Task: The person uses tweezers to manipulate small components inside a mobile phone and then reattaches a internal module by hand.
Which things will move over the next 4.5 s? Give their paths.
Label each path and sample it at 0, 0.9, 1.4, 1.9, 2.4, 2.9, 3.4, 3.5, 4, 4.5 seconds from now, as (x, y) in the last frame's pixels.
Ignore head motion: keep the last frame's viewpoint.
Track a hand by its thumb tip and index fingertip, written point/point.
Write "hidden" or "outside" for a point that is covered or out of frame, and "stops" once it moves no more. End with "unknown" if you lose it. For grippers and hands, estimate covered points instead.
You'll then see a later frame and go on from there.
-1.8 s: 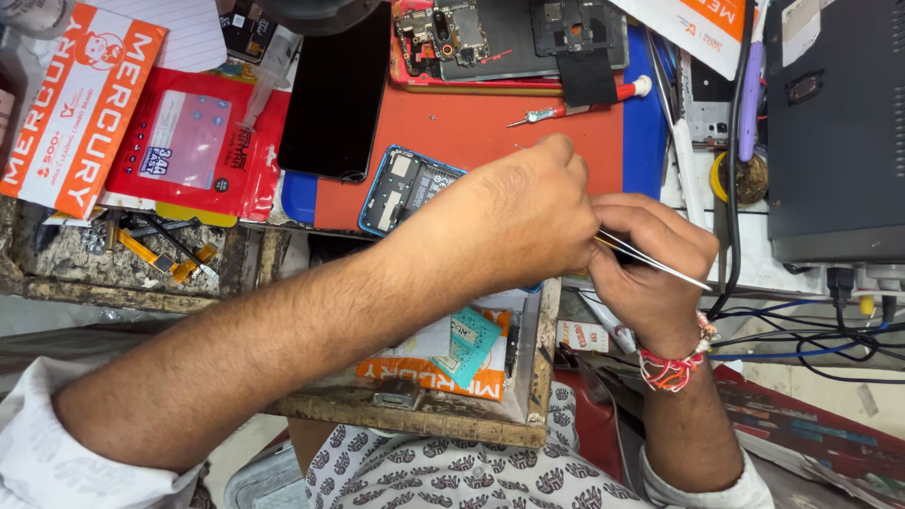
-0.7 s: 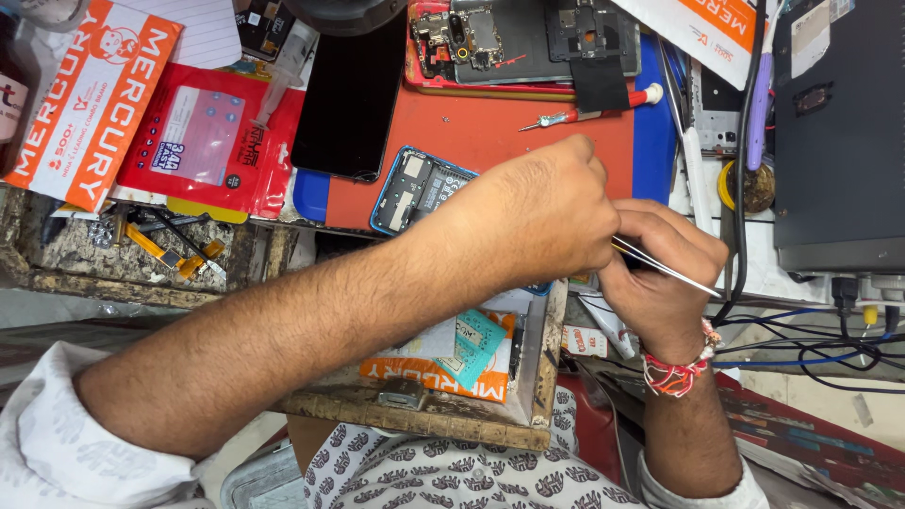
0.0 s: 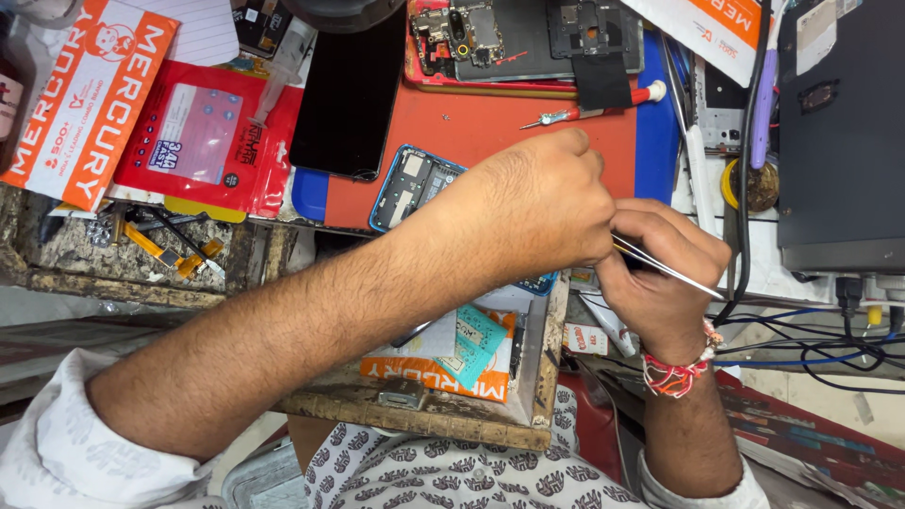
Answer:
metal tweezers: (665, 267) (645, 264) (632, 257) (632, 263) (548, 208) (546, 218) (539, 211) (540, 214) (543, 203) (547, 205)
opened blue phone: (464, 221) (464, 221) (453, 221) (439, 219) (426, 220) (430, 218) (429, 215) stops
left hand: (561, 229)/(542, 231) (505, 211)/(504, 204) (516, 293)/(501, 176) (512, 290)/(490, 180) (510, 287)/(477, 189) (517, 284)/(468, 218) (519, 281)/(470, 216) stops
right hand: (591, 226)/(607, 218) (570, 227)/(588, 218) (565, 227)/(583, 219) (569, 232)/(590, 220) (534, 211)/(532, 189) (522, 207)/(525, 196) (520, 200)/(534, 196) (522, 200)/(534, 199) (521, 198)/(543, 193) (520, 199)/(541, 191)

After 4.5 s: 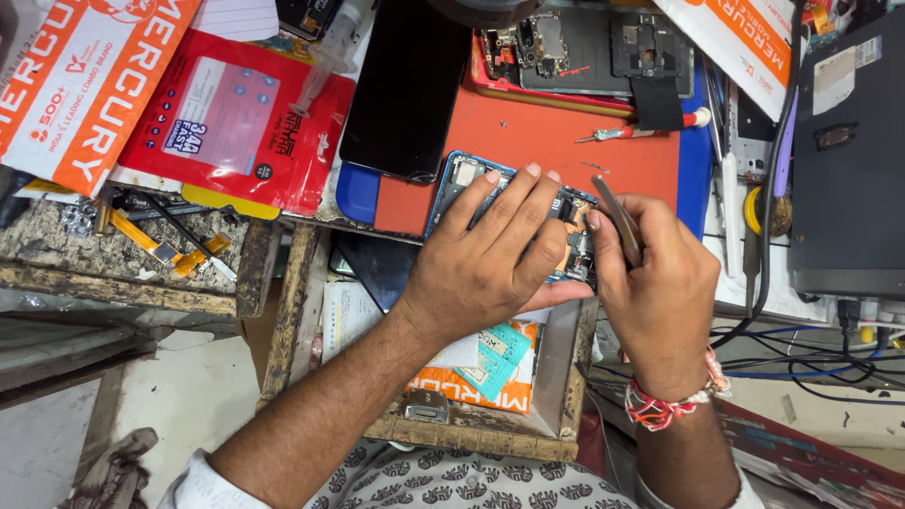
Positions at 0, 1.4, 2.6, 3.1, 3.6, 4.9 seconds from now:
metal tweezers: (622, 222) (615, 216) (618, 205) (623, 189) (623, 188) (638, 188)
left hand: (591, 292)/(549, 226) (588, 293)/(565, 208) (592, 294)/(562, 212) stops
right hand: (593, 213)/(617, 208) (593, 209)/(601, 201) (595, 200)/(613, 198) (595, 197)/(610, 197) (597, 197)/(610, 198) (607, 198)/(616, 189)

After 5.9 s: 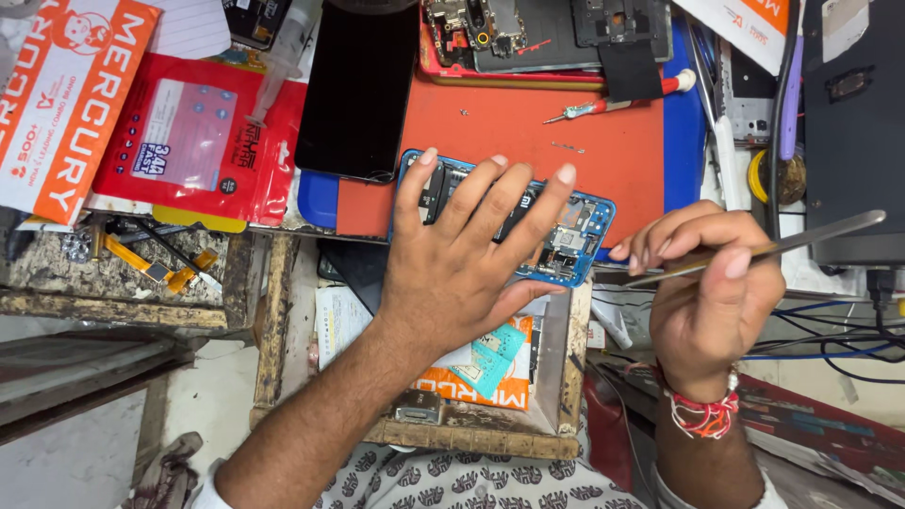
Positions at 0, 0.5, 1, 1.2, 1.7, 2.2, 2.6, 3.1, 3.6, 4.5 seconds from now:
metal tweezers: (759, 250) (701, 236) (689, 243) (671, 258) (623, 242) (591, 250) (557, 260) (560, 268) (551, 240) (553, 249)
opened blue phone: (503, 218) (505, 220) (504, 223) (501, 224) (504, 224) (497, 224) (489, 224) stops
left hand: (564, 296)/(562, 182) (567, 286)/(562, 215) (555, 259)/(556, 223) (549, 257)/(556, 224) (566, 282)/(557, 219) (553, 269)/(537, 230) (544, 247)/(532, 230) (544, 256)/(526, 240) (543, 255)/(528, 245) (547, 269)/(535, 246)
right hand: (742, 249)/(676, 255) (655, 225)/(629, 215) (629, 222)/(618, 221) (598, 233)/(605, 222) (577, 240)/(586, 214) (565, 214)/(565, 197) (569, 217)/(567, 205) (557, 213)/(572, 213) (561, 203)/(578, 202) (555, 210)/(577, 205)

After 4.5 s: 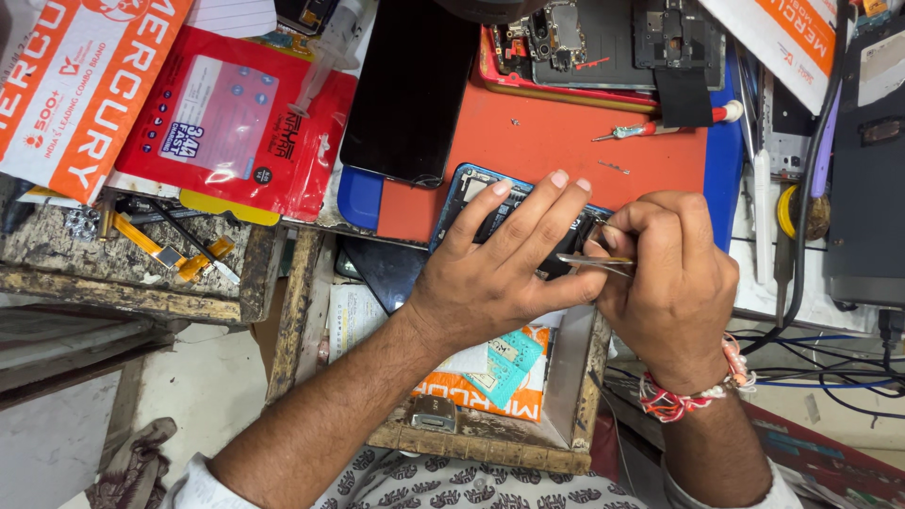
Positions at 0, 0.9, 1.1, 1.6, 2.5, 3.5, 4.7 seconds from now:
metal tweezers: (605, 263) (714, 227) (743, 197) (760, 210) (697, 173) (718, 205) (718, 205)
opened blue phone: (534, 238) (540, 233) (536, 221) (551, 213) (545, 228) stops
small flex cable module: hidden (652, 200) (662, 184) (679, 199) (640, 300) (627, 421) (595, 428)
left hand: (593, 282)/(582, 258) (609, 296)/(601, 231) (608, 300)/(604, 207) (648, 245)/(630, 204) (641, 332)/(641, 319) (632, 461)/(619, 445) (585, 440)/(590, 446)
right hand: (602, 224)/(628, 221) (657, 203)/(666, 213) (670, 197)/(672, 197) (683, 212)/(679, 216) (718, 211)/(728, 171) (642, 427)/(629, 400) (618, 439)/(620, 407)

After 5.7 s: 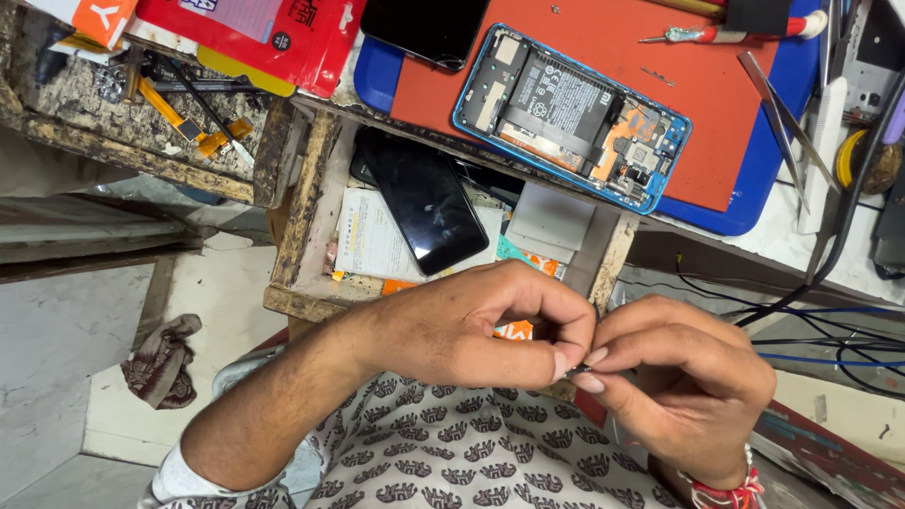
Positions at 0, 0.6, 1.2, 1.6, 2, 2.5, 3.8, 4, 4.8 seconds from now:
small flex cable module: (577, 370) (591, 334) (589, 332) (584, 345) (584, 349) (582, 349) (573, 339) (574, 340) (571, 322)
left hand: (557, 374)/(540, 383) (549, 352)/(544, 347) (552, 341)/(544, 333) (585, 381)/(568, 309) (574, 361)/(573, 334) (572, 360)/(571, 333) (566, 355)/(562, 320) (567, 356)/(560, 321) (559, 336)/(554, 281)
right hand: (581, 372)/(603, 354) (612, 340)/(636, 325) (609, 339)/(638, 327) (603, 347)/(631, 334) (601, 349)/(626, 337) (600, 351)/(625, 339) (591, 352)/(616, 342) (593, 347)/(614, 336) (604, 331)/(596, 322)

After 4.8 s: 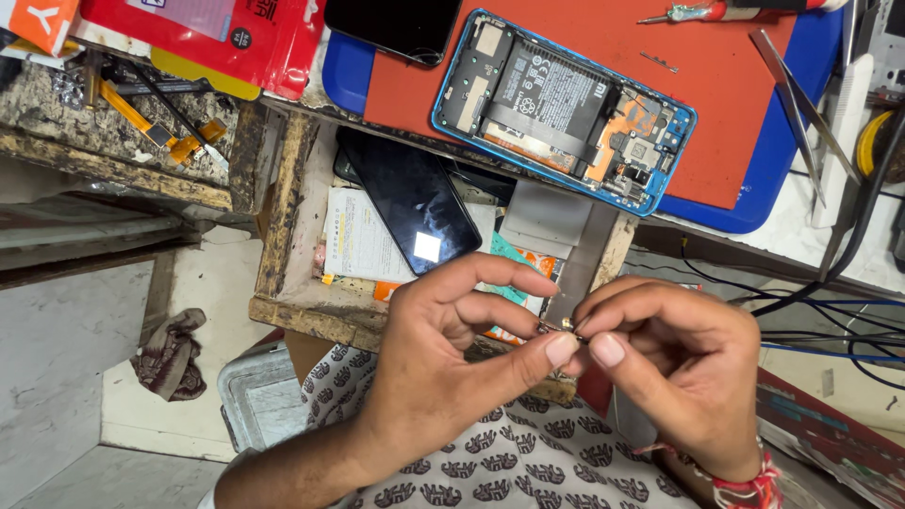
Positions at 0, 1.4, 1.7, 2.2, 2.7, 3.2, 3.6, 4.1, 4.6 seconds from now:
small flex cable module: (567, 329) (568, 339) (567, 340) (568, 347) (568, 353) (566, 346) (565, 346) (566, 349) (560, 342)
left hand: (554, 349)/(548, 288) (557, 358)/(558, 311) (558, 359)/(550, 307) (561, 362)/(549, 312) (565, 372)/(560, 322) (559, 371)/(551, 312) (554, 364)/(551, 321) (563, 367)/(552, 324) (555, 365)/(547, 323)
right hand: (603, 337)/(594, 327) (596, 352)/(607, 335) (605, 353)/(607, 345) (604, 353)/(608, 345) (596, 357)/(603, 353) (602, 356)/(603, 350) (602, 358)/(603, 354) (598, 356)/(605, 352) (583, 366)/(612, 325)

